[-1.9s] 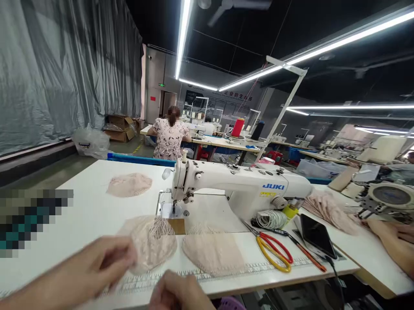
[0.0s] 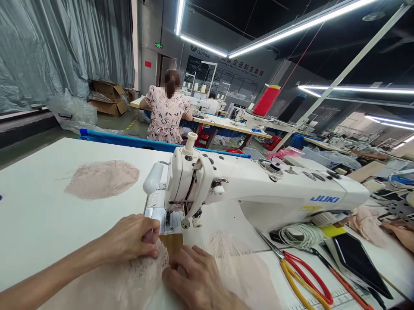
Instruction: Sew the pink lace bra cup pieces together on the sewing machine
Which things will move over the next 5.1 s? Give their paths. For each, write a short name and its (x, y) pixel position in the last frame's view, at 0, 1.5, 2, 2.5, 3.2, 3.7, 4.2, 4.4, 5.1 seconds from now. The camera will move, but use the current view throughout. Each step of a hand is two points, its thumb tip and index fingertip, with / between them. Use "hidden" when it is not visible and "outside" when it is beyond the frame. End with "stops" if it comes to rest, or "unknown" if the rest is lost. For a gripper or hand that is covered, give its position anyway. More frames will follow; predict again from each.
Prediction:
pink lace bra cup piece: (129, 280) (121, 266) (135, 225) (135, 218) (134, 217) (134, 215) (132, 214) (132, 210) (129, 247)
left hand: (153, 248)/(149, 245) (146, 247)/(160, 245) unknown
right hand: (171, 275)/(168, 277) (160, 279)/(169, 267) (163, 270)/(165, 243) (164, 269)/(167, 246) (169, 253)/(171, 236) (170, 257)/(173, 239) (161, 275)/(169, 235) (165, 278)/(169, 234) (166, 277)/(172, 249)

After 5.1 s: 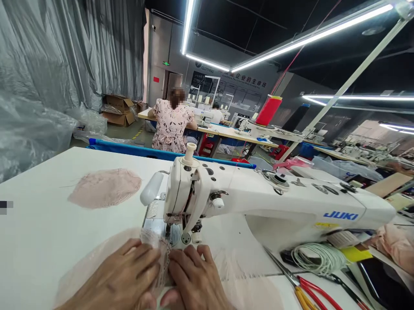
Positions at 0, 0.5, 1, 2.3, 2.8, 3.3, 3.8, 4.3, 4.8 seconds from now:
pink lace bra cup piece: (123, 263) (129, 253) (128, 256) (128, 251) (134, 240) (132, 238) (135, 222) (127, 245) outside
left hand: (162, 289)/(164, 279) (165, 283)/(167, 266) (160, 273)/(151, 290) (168, 293)/(167, 261) (170, 268)/(172, 248) (167, 271)/(159, 265) (154, 248)/(160, 239) (165, 284)/(161, 252) unknown
right hand: (160, 302)/(169, 268) (172, 285)/(175, 271) (172, 274)/(168, 278) outside/(170, 264) (167, 296)/(170, 245) (169, 302)/(168, 258) (170, 290)/(169, 254) (178, 268)/(177, 256) (175, 281)/(171, 272)

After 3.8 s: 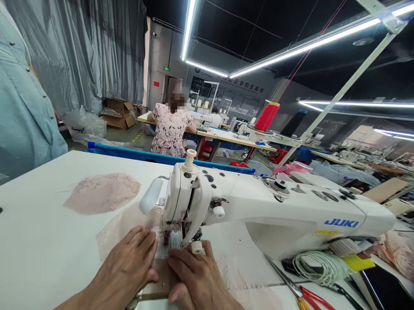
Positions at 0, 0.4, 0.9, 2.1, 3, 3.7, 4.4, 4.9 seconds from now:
pink lace bra cup piece: (133, 228) (124, 252) outside (155, 268) (150, 246) (151, 231) (147, 221) (130, 245)
left hand: (152, 255)/(158, 245) (163, 295)/(159, 260) unknown
right hand: (168, 302)/(168, 262) (177, 278)/(176, 264) (173, 290)/(169, 281) (165, 280)/(170, 257) outside/(167, 281) (164, 276)/(172, 252) (166, 267)/(174, 251) outside

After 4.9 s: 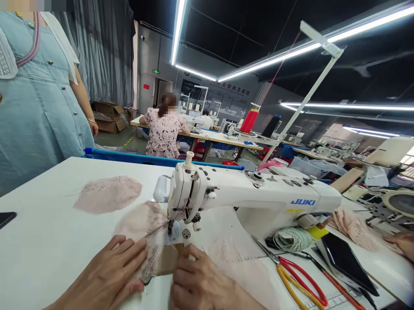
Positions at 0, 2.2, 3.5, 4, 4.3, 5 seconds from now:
pink lace bra cup piece: (142, 234) hidden (130, 261) (125, 252) (126, 251) (136, 227)

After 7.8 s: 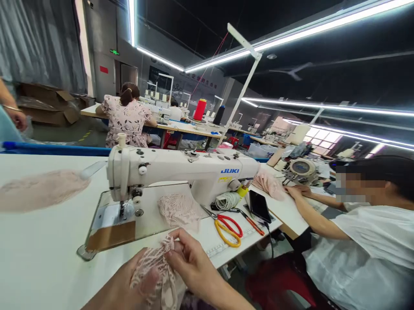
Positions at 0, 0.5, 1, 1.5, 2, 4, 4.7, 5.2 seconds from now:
pink lace bra cup piece: (157, 276) outside outside outside outside hidden outside (78, 247)
right hand: (161, 255)/(165, 249) outside outside outside outside outside outside (118, 235)/(110, 233)

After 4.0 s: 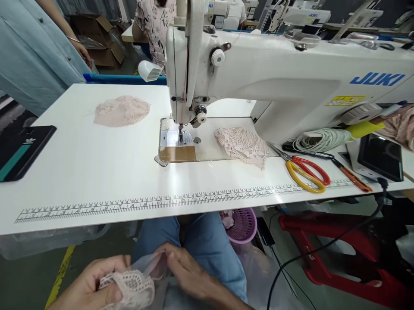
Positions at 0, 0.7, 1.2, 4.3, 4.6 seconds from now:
pink lace bra cup piece: (133, 284) (112, 219) (157, 157) outside (91, 301)
left hand: (129, 282)/(121, 296) (119, 207)/(119, 207) (172, 145)/(177, 146) unknown
right hand: (164, 253)/(151, 258) (136, 210)/(148, 207) (185, 154)/(178, 152) (126, 268)/(121, 258) outside/(120, 280)

